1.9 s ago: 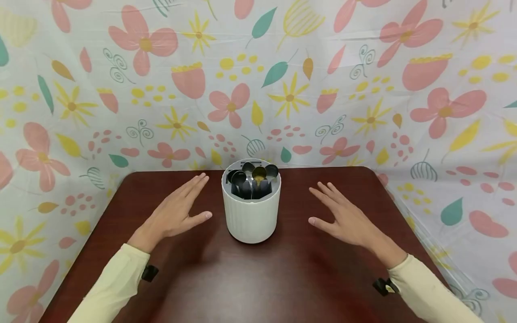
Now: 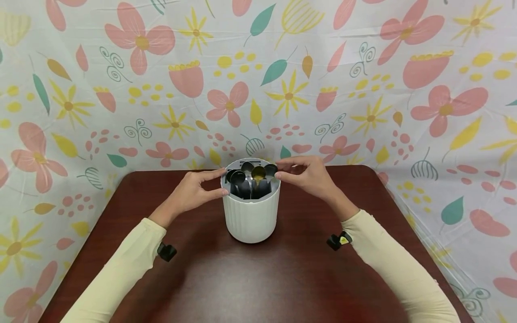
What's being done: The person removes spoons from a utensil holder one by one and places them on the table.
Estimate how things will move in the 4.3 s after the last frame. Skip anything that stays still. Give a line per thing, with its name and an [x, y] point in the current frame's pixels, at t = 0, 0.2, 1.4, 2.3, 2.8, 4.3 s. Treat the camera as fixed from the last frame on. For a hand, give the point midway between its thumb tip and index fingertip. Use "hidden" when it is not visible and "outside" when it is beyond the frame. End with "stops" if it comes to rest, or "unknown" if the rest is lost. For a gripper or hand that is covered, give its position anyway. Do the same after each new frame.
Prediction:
small silver spoon: [271, 171] [271, 171] [270, 170] [272, 163] [269, 156] [301, 160]
right hand: [285, 170] [283, 170] [282, 168] [285, 152] [284, 135] [314, 135]

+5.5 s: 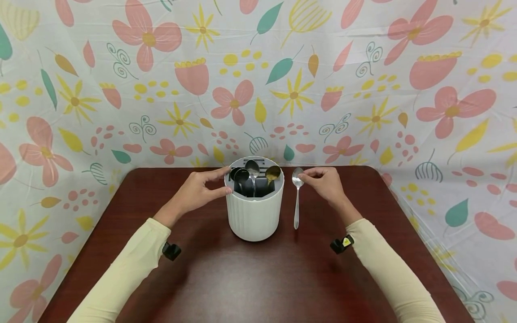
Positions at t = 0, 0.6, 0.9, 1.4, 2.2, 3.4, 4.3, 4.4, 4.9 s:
small silver spoon: [297, 196] [294, 208] [294, 211] [294, 212] stops
right hand: [309, 176] [305, 189] [305, 191] [304, 193] [303, 194] [301, 196] [302, 197] [303, 196] [303, 187]

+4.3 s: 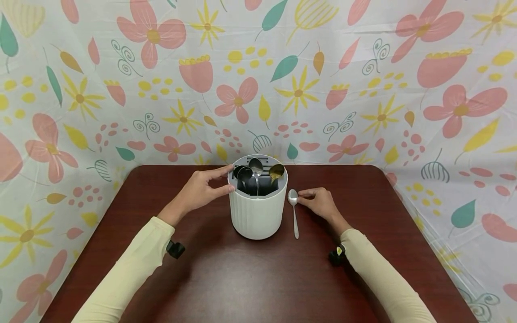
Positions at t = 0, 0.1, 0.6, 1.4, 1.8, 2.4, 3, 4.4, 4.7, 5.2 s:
ornate gold spoon: [275, 173] [275, 173] [275, 173] [275, 173] [275, 173] [275, 173] [275, 173] [273, 172] [273, 168] [274, 162]
right hand: [305, 196] [306, 195] [307, 186] [303, 163] [294, 164] [289, 168] [288, 171] [288, 168] [289, 160] [294, 142]

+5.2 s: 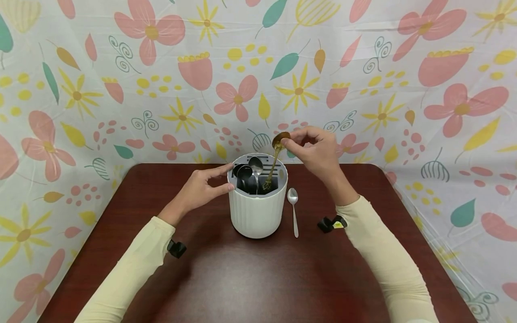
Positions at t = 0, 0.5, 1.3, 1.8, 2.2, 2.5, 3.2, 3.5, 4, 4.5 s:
ornate gold spoon: [275, 161] [286, 151] [320, 161] [323, 176] [320, 187] [319, 195] [315, 206] [313, 207] stops
right hand: [295, 141] [308, 126] [338, 137] [338, 154] [334, 165] [330, 174] [325, 185] [323, 186] stops

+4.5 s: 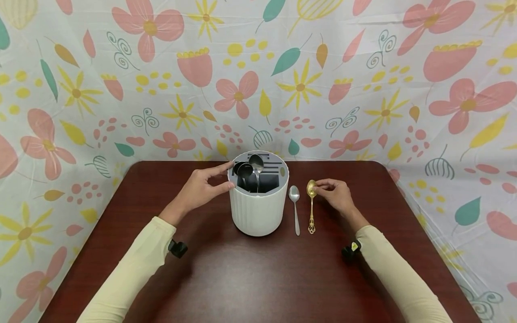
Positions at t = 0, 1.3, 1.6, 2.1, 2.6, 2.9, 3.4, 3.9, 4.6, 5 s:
right hand: [322, 186] [319, 191] [320, 192] [323, 190] [323, 176] [317, 167] [299, 161] [276, 162] [267, 164] [268, 165]

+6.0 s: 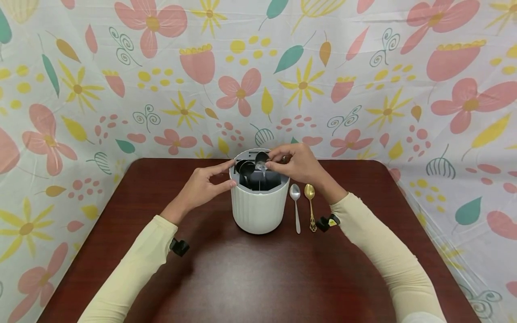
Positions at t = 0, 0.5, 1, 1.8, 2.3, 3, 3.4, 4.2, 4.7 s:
large silver spoon: [263, 166] [266, 162] [269, 156] [290, 126] [317, 128] [333, 153] [334, 168] [332, 191] [330, 198]
right hand: [276, 163] [280, 156] [284, 141] [309, 103] [335, 107] [347, 135] [347, 150] [342, 173] [341, 180]

